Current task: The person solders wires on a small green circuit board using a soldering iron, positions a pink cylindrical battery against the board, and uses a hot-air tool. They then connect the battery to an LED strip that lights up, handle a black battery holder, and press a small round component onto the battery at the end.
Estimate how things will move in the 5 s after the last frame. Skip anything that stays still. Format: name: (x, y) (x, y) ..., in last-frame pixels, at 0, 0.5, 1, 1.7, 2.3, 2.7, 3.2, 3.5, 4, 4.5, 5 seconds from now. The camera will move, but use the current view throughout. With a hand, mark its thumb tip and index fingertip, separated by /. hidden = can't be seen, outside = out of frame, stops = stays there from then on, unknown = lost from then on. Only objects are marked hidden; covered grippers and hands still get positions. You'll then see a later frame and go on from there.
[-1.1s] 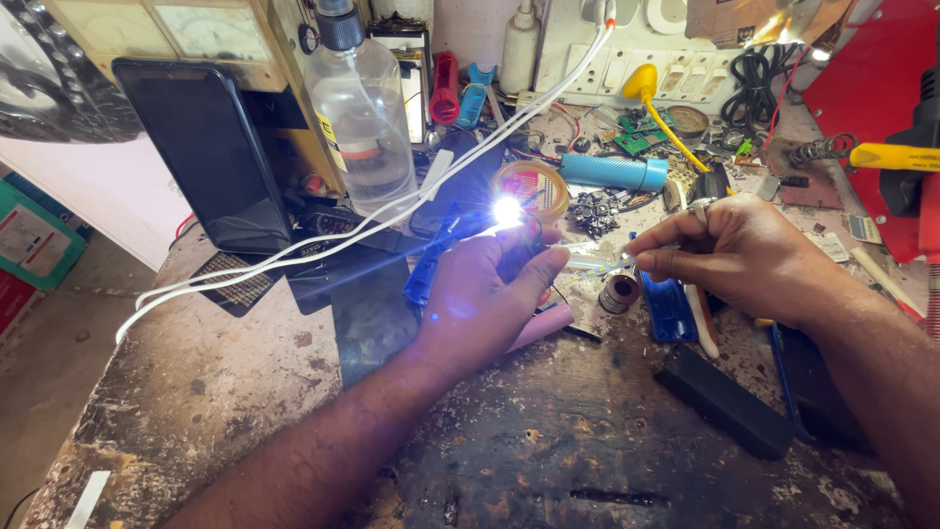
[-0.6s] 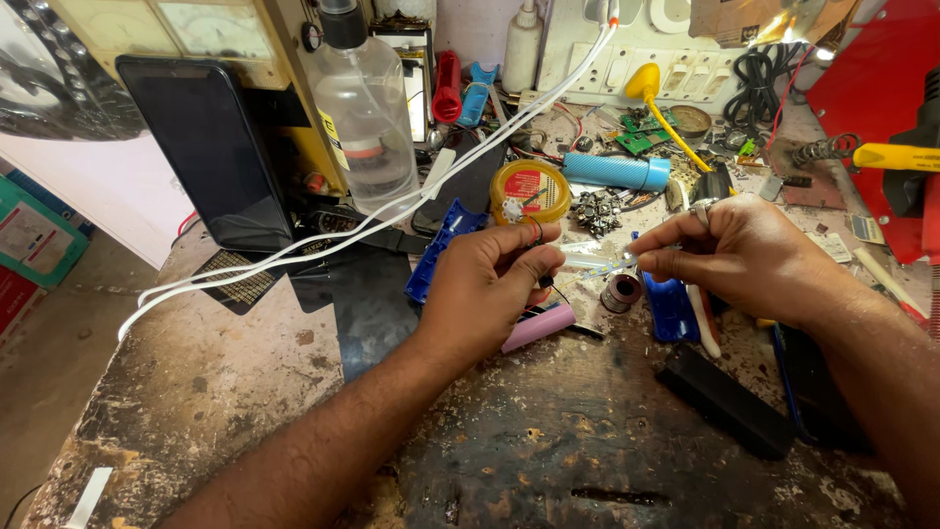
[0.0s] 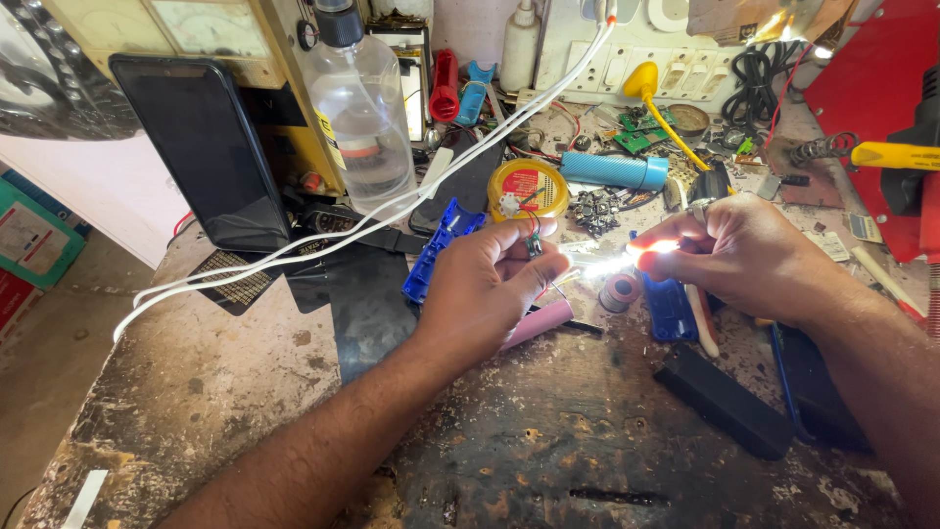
small green circuit board with wires: (536, 256) (541, 272) (543, 272) (537, 258) (542, 270) (540, 266) (536, 254) (534, 256) (535, 258) (535, 229) (538, 215)
pink cylindrical battery: (536, 323) (536, 323) (536, 323) (536, 323) (536, 323) (536, 323) (536, 323) (536, 323) (536, 323) (563, 295) (598, 279)
white LED strip: (605, 264) (594, 263) (594, 263) (594, 262) (594, 262) (603, 268) (604, 267) (605, 268) (594, 265) (625, 223) hidden
left hand: (557, 262)/(544, 227) (552, 254)/(550, 233) (547, 244)/(560, 247) (554, 262)/(554, 234) (547, 241)/(553, 238) (546, 253)/(551, 236) (550, 260)/(550, 233) (549, 256)/(548, 235) (546, 257)/(551, 235) (538, 229)/(547, 196) (537, 222)/(550, 192)
right hand: (645, 261)/(645, 247) (638, 264)/(634, 257) (641, 264)/(636, 257) (641, 264)/(637, 259) (639, 266)/(635, 257) (646, 266)/(642, 252) (639, 262)/(640, 247) (639, 265)/(642, 250) (638, 266)/(634, 261) (668, 211)/(666, 187) (596, 308)/(595, 243)

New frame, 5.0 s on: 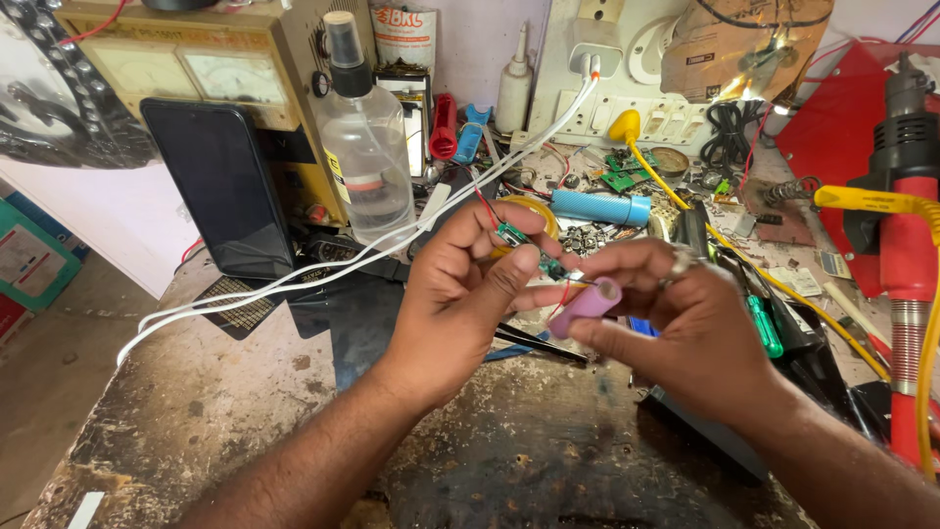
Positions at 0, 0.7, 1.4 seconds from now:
small green circuit board with wires: (529, 248) (556, 264) hidden
pink cylindrical battery: (585, 307) (622, 287) (631, 255)
left hand: (528, 255)/(540, 227) (566, 295)/(574, 259) (572, 311)/(570, 250)
right hand: (584, 335)/(583, 274) (612, 313)/(624, 266) (669, 228)/(666, 223)

